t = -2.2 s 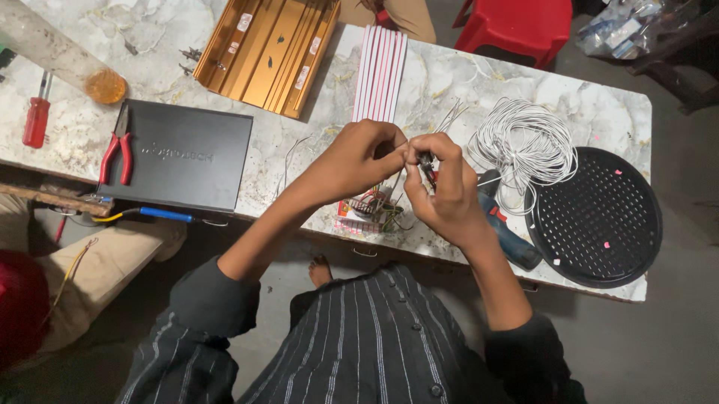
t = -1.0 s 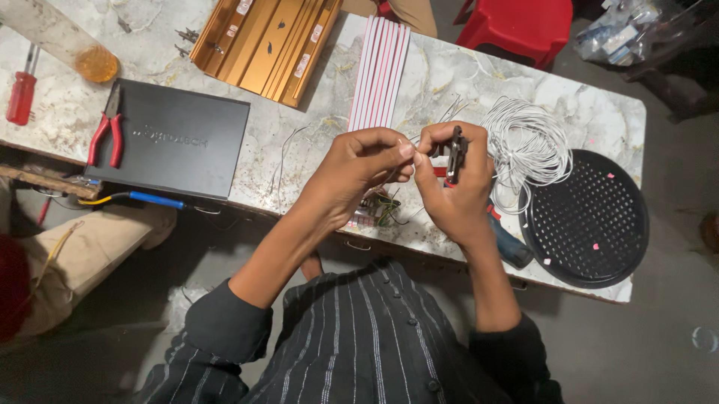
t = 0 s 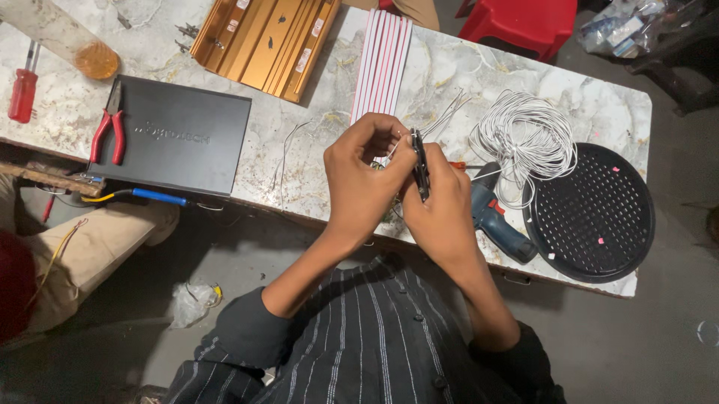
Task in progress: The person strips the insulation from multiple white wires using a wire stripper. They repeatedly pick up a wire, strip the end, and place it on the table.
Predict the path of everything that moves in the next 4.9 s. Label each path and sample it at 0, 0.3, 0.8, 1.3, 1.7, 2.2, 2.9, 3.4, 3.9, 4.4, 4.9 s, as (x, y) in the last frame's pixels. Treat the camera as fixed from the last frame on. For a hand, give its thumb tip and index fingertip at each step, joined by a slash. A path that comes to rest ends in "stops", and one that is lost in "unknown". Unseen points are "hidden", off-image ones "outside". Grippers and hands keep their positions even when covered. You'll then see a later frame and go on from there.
black wire stripper with red and blue handles: (421, 168) (422, 168) (420, 166) (468, 147) (443, 180) (441, 189) (438, 184) (545, 184) (558, 212) (580, 251) (587, 250)
short white wire: (391, 151) (393, 151) (393, 143) (371, 145) (392, 160) (399, 163) (407, 174) (335, 184) (290, 141) hidden hidden
short white wire: hidden hidden hidden hidden hidden hidden hidden hidden hidden (453, 86) (475, 82)
left hand: (408, 140)/(402, 135) (409, 141)/(406, 135) (405, 139)/(400, 134) (387, 140)/(378, 139) (412, 168)/(410, 170) (414, 174)/(410, 179) (411, 168)/(407, 177) (349, 179)/(347, 183) (319, 120)/(312, 117) (456, 96)/(453, 93) (485, 89)/(484, 84)
right hand: (407, 169)/(411, 157) (411, 170)/(414, 157) (412, 171)/(418, 161) (446, 142)/(448, 150) (419, 184)/(426, 167) (417, 192)/(422, 175) (418, 187)/(425, 178) (524, 162)/(520, 169) (538, 203)/(535, 206) (563, 243)/(559, 243) (571, 235)/(566, 236)

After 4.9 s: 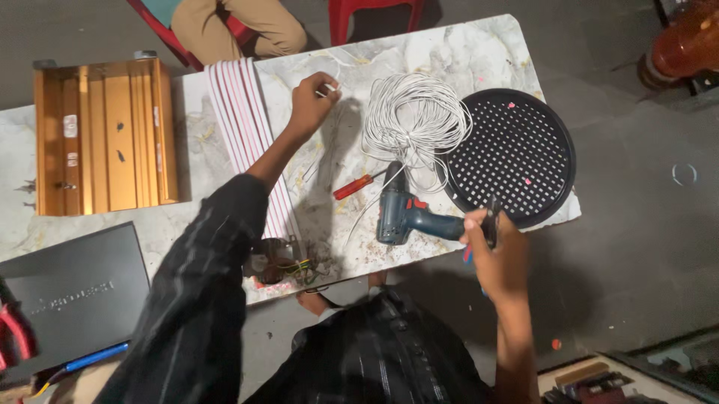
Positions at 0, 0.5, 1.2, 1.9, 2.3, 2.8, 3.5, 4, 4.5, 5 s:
black wire stripper with red and blue handles: (490, 227) (329, 173) (270, 216) (299, 239) (307, 266) (301, 272) (303, 222) (276, 257) (271, 261) (274, 254)
short white wire: (327, 90) (301, 208) (237, 235) (263, 279) (267, 296) (261, 284) (253, 273) (223, 269) (223, 275) (225, 263)
left hand: (339, 93)/(336, 87) (289, 182)/(291, 176) (231, 235)/(234, 229) (247, 254)/(255, 247) (254, 273)/(264, 268) (258, 251)/(263, 250) (247, 250)/(255, 245) (235, 250)/(226, 247) stops
right hand: (470, 219)/(468, 220) (286, 190)/(295, 168) (239, 234)/(236, 213) (261, 249)/(257, 232) (266, 267)/(265, 251) (265, 255)/(260, 262) (263, 239)/(273, 218) (268, 272)/(261, 252) (267, 275)/(260, 255) (268, 261)/(276, 258)

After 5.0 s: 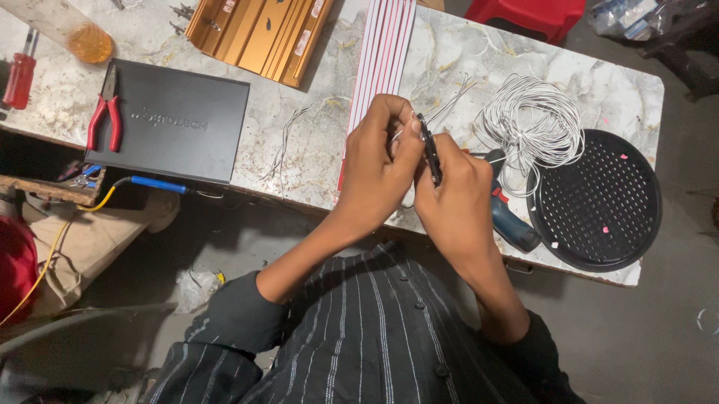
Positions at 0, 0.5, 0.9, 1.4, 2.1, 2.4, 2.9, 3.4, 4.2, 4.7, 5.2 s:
black wire stripper with red and blue handles: (430, 154) (470, 129) (449, 167) (445, 170) (441, 169) (424, 170) (502, 144) (455, 164) (448, 174) (467, 166) (516, 168)
short white wire: (397, 136) (397, 141) (406, 146) (408, 149) (402, 149) (380, 153) (369, 174) (380, 167) (402, 193) (386, 180) (301, 142)
left hand: (414, 125)/(409, 122) (410, 135)/(405, 133) (417, 152)/(420, 154) (419, 152)/(420, 161) (411, 153)/(414, 159) (405, 151)/(404, 155) (387, 154)/(386, 160) (381, 155)/(380, 160) (398, 161)/(403, 168) (387, 154)/(397, 153) (303, 99)/(305, 101)
right hand: (421, 157)/(430, 157) (441, 124)/(443, 131) (422, 170)/(431, 154) (420, 175)/(429, 163) (415, 174)/(422, 166) (402, 174)/(409, 176) (478, 121)/(473, 136) (422, 163)/(422, 154) (411, 166)/(416, 161) (433, 160)/(433, 155) (483, 161)/(482, 158)

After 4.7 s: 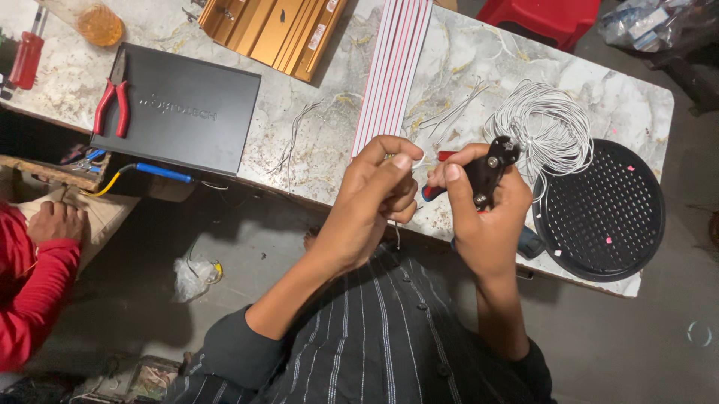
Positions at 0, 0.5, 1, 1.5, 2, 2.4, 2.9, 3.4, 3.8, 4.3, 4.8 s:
black wire stripper with red and blue handles: (486, 175) (536, 178) (588, 223) (653, 296) (584, 198) (499, 134) (461, 148) (476, 158) (477, 166) (456, 156) (436, 138)
short white wire: (402, 185) (311, 136) hidden hidden hidden hidden hidden hidden hidden hidden hidden
short white wire: hidden hidden hidden (444, 116) (499, 120) (430, 159) (411, 166) (417, 173) (423, 166) (399, 178) (382, 174)
left hand: (406, 158)/(416, 157) (316, 91)/(318, 93) (372, 88)/(364, 82) (429, 122)/(430, 110) (494, 131)/(499, 133) (443, 146)/(440, 135) (411, 143)/(417, 134) (420, 142)/(422, 137) (429, 143)/(431, 133) (410, 129)/(413, 120) (385, 131)/(384, 116)
right hand: (451, 166)/(451, 160) (502, 170)/(501, 166) (567, 205)/(564, 200) (629, 274)/(626, 271) (559, 186)/(561, 178) (453, 137)/(466, 119) (426, 142)/(444, 126) (431, 143)/(457, 137) (439, 145)/(470, 137) (418, 135)/(447, 125) (399, 134)/(422, 113)

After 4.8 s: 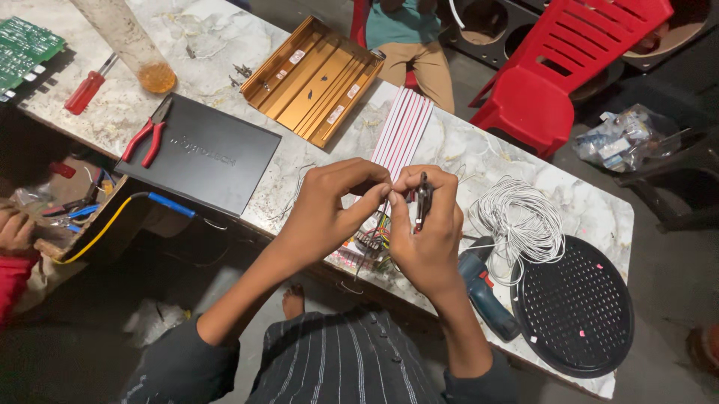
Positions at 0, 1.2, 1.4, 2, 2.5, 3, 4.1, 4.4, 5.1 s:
black wire stripper with red and blue handles: (422, 201) (401, 215) (374, 220) (384, 187) (372, 176) (336, 195) (327, 208) (327, 207) (332, 194)
short white wire: (376, 224) (366, 218) (338, 252) (342, 240) (323, 237) (284, 198) (292, 205) (293, 205) (279, 209)
left hand: (383, 189)/(383, 179) (373, 192)/(370, 189) (352, 202)/(349, 202) (331, 187)/(339, 188) (322, 180)/(328, 180) (299, 171)/(296, 173) (310, 186)/(306, 187) (309, 186)/(305, 186) (297, 191)/(294, 189)
right hand: (394, 195)/(413, 180) (380, 203)/(395, 192) (359, 213)/(365, 198) (346, 185)/(369, 171) (333, 183)/(355, 165) (314, 199)/(315, 188) (321, 211)/(327, 213) (321, 211)/(329, 213) (312, 191)/(320, 187)

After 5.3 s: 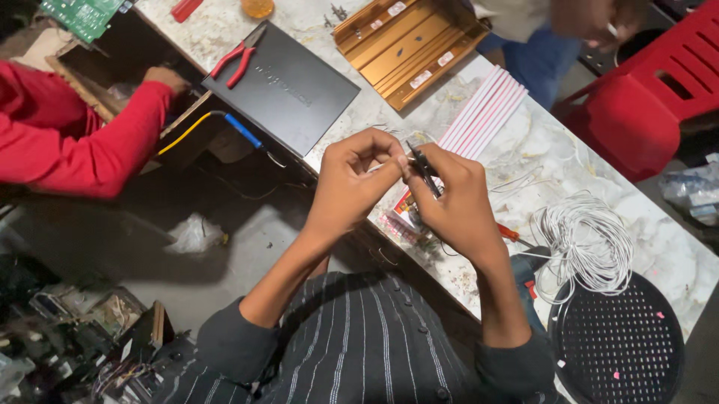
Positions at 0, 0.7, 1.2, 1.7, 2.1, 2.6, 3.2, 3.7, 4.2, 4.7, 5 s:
black wire stripper with red and blue handles: (425, 172) (384, 168) (390, 167) (430, 148) (558, 194) (594, 311) (627, 364) (616, 337) (544, 205) (399, 183) (338, 182)
short white wire: (379, 166) (338, 162) (341, 160) (343, 163) (358, 154) (393, 132) hidden hidden hidden hidden hidden
short white wire: hidden hidden hidden hidden hidden hidden (512, 188) (524, 192) (504, 195) (362, 197) (313, 196)
left hand: (404, 160)/(403, 160) (360, 154)/(361, 155) (363, 153)/(361, 154) (356, 156)/(355, 155) (359, 157)/(357, 158) (406, 134)/(399, 127) (492, 200)/(497, 190) (511, 193)/(511, 188) (499, 191)/(502, 183) (353, 176)/(355, 173) (303, 177)/(301, 175)
right hand: (407, 168)/(414, 162) (368, 170)/(378, 171) (375, 169)/(391, 173) (417, 147)/(412, 159) (551, 177)/(541, 181) (587, 291)/(578, 291) (623, 347)/(613, 342) (612, 315)/(608, 314) (504, 194)/(516, 186) (360, 181)/(371, 170) (312, 187)/(310, 173)

